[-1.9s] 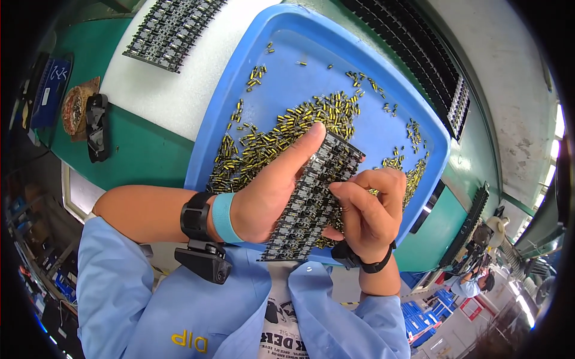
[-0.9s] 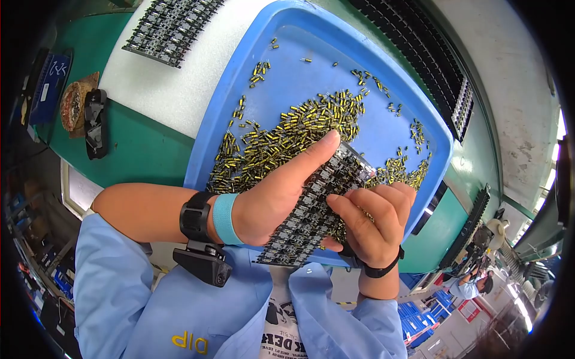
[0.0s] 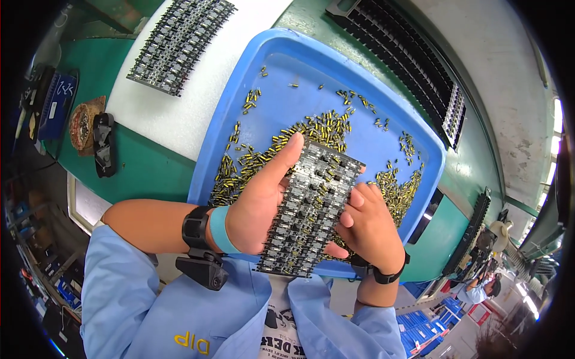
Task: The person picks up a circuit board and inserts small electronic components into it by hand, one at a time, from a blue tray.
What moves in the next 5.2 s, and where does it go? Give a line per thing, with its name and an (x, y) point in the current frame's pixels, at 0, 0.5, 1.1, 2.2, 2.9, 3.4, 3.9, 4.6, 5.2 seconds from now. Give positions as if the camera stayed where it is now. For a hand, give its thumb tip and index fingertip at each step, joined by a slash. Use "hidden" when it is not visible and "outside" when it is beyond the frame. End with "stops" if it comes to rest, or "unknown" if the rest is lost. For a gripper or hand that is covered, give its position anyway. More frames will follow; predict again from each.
small black and yellow capacitor: hidden (352, 188) (365, 194) (313, 216) hidden hidden hidden hidden hidden
left hand: (289, 136)/(357, 175) (281, 131)/(351, 163) (285, 130)/(348, 162) (296, 145)/(348, 178) (298, 149)/(350, 189) (301, 149)/(350, 191) (298, 146)/(355, 177) (285, 134)/(353, 165) (287, 135)/(347, 163)
right hand: (339, 215)/(340, 206) (362, 197)/(361, 187) (363, 196)/(364, 189) (319, 222)/(321, 216) (320, 225)/(321, 215) (320, 230)/(321, 215) (321, 234)/(325, 220) (349, 220)/(356, 205) (324, 232)/(317, 214)

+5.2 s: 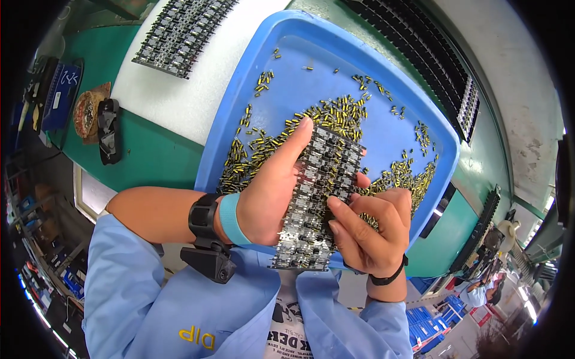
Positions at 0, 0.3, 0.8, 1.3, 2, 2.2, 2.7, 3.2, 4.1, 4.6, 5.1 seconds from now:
small black and yellow capacitor: hidden hidden hidden (363, 179) (367, 186) (365, 185) (330, 208) (319, 213) hidden hidden hidden
left hand: (299, 119)/(362, 150) (298, 120)/(361, 150) (297, 119)/(368, 147) (291, 119)/(359, 148) (292, 118)/(358, 150) (293, 118)/(358, 151) (298, 120)/(358, 147) (301, 127)/(356, 158) (302, 126)/(358, 161) (299, 123)/(359, 157) (299, 115)/(366, 148)
right hand: (337, 221)/(330, 202) (337, 216)/(328, 196) (366, 199)/(366, 192) (374, 190)/(374, 180) (366, 194)/(370, 183) (367, 191)/(370, 183) (332, 212)/(339, 203) (322, 218)/(327, 212) (324, 219)/(329, 212) (314, 235)/(320, 215) (326, 230)/(331, 214)

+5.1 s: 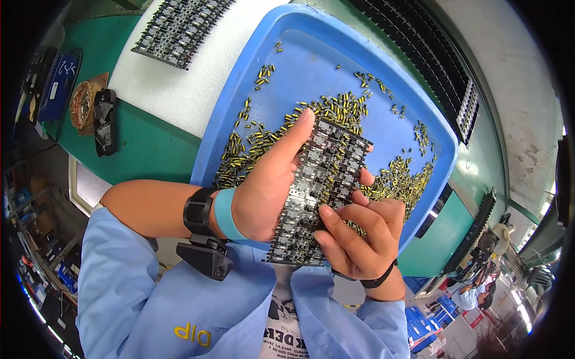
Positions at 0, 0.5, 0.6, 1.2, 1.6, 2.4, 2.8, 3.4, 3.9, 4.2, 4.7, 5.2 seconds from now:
black circuit board panel: (320, 191) (314, 181) (317, 180) (313, 182) (315, 186) (316, 188) (319, 188) (318, 189) (317, 190) (317, 190) (317, 188) (315, 184)
small black and yellow capacitor: hidden hidden hidden (367, 187) (369, 187) (374, 188) (327, 210) (316, 217) hidden hidden hidden hidden
left hand: (300, 110)/(366, 146) (282, 94)/(362, 127) (288, 92)/(365, 128) (293, 103)/(355, 134) (292, 110)/(354, 136) (293, 112)/(353, 141) (297, 116)/(354, 147) unknown
right hand: (324, 227)/(330, 211) (348, 199)/(348, 187) (353, 198)/(353, 187) (369, 194)/(375, 189) (372, 191)/(376, 182) (376, 191)/(375, 184) (332, 213)/(340, 207) (324, 219)/(327, 215) (323, 219)/(324, 215) (322, 220)/(324, 215) (321, 233)/(326, 217) (325, 232)/(334, 208)

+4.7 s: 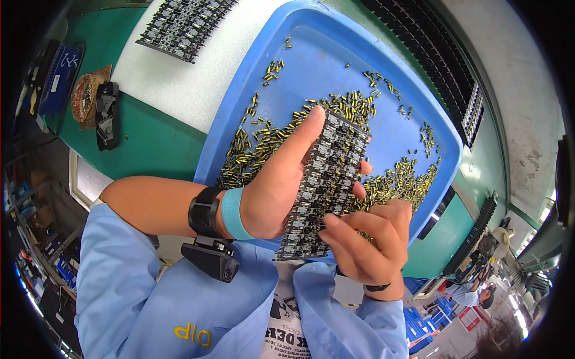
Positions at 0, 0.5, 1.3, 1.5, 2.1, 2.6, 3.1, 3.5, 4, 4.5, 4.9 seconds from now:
black circuit board panel: (324, 187) (322, 182) (316, 182) (317, 180) (323, 177) (327, 175) (327, 172) stops
small black and yellow capacitor: hidden hidden hidden (364, 175) (386, 187) (357, 206) (321, 214) hidden hidden hidden hidden
left hand: (305, 108)/(364, 141) (301, 96)/(365, 134) (299, 93)/(371, 128) (302, 98)/(371, 130) (302, 101)/(369, 137) (308, 106)/(368, 140) (311, 106)/(366, 137) (311, 106)/(366, 136) (309, 104)/(367, 136) (303, 94)/(371, 133) (302, 92)/(370, 131)
right hand: (326, 232)/(332, 216) (330, 231)/(341, 207) (355, 196)/(350, 186) (372, 186)/(372, 172) (387, 188)/(388, 180) (364, 205)/(369, 196) (327, 221)/(329, 213) (329, 222)/(327, 215) (325, 226)/(325, 216) (341, 223)/(349, 207) (365, 190)/(368, 179)

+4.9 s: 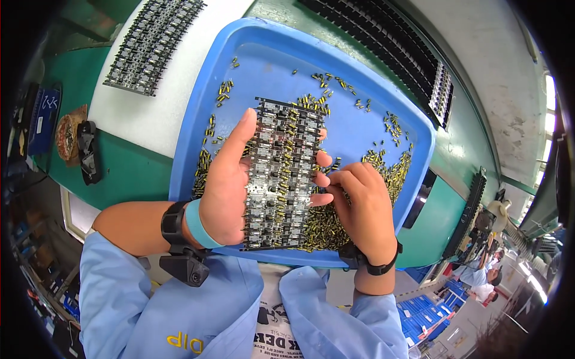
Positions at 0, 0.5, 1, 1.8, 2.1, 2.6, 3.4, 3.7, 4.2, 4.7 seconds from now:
black circuit board panel: (284, 175) (284, 176) (283, 177) (274, 177) (274, 177) (304, 171) (296, 158) (297, 156) (296, 159) (297, 161)
small black and yellow capacitor: hidden hidden hidden hidden hidden (349, 191) (328, 189) (305, 211) (300, 214) hidden
left hand: (250, 108)/(322, 132) (249, 109)/(323, 133) (245, 113)/(318, 134) (244, 109)/(315, 134) (253, 107)/(318, 133) (285, 99)/(345, 132) (269, 90)/(333, 114) (270, 88)/(335, 115) (271, 92)/(335, 118) (274, 93)/(335, 118)
right hand: (336, 190)/(336, 179) (336, 172)/(341, 165) (332, 177)/(336, 161) (364, 222)/(376, 199) (347, 216)/(350, 202) (355, 201)/(354, 184) (326, 191)/(329, 179) (312, 211)/(310, 200) (309, 214)/(301, 207) (307, 215)/(300, 208)

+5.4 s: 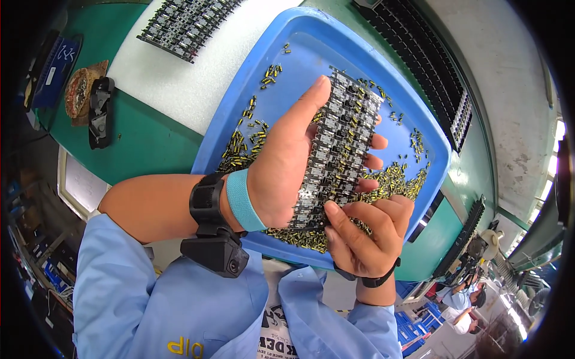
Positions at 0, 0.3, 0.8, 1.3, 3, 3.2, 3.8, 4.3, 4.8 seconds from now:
small black and yellow capacitor: hidden hidden hidden hidden (364, 200) (359, 201) (322, 221) hidden hidden
left hand: (322, 79)/(373, 117) (319, 76)/(377, 117) (322, 77)/(379, 121) (315, 76)/(381, 118) (314, 73)/(375, 115) (307, 73)/(373, 116) (319, 73)/(373, 115) (328, 83)/(374, 123) (325, 91)/(376, 130)
right hand: (330, 227)/(326, 210) (329, 226)/(328, 205) (324, 229)/(330, 213) (368, 202)/(380, 193) (364, 206)/(366, 196) (360, 206)/(363, 197) (324, 225)/(328, 216) (329, 236)/(322, 222) (327, 232)/(324, 225)

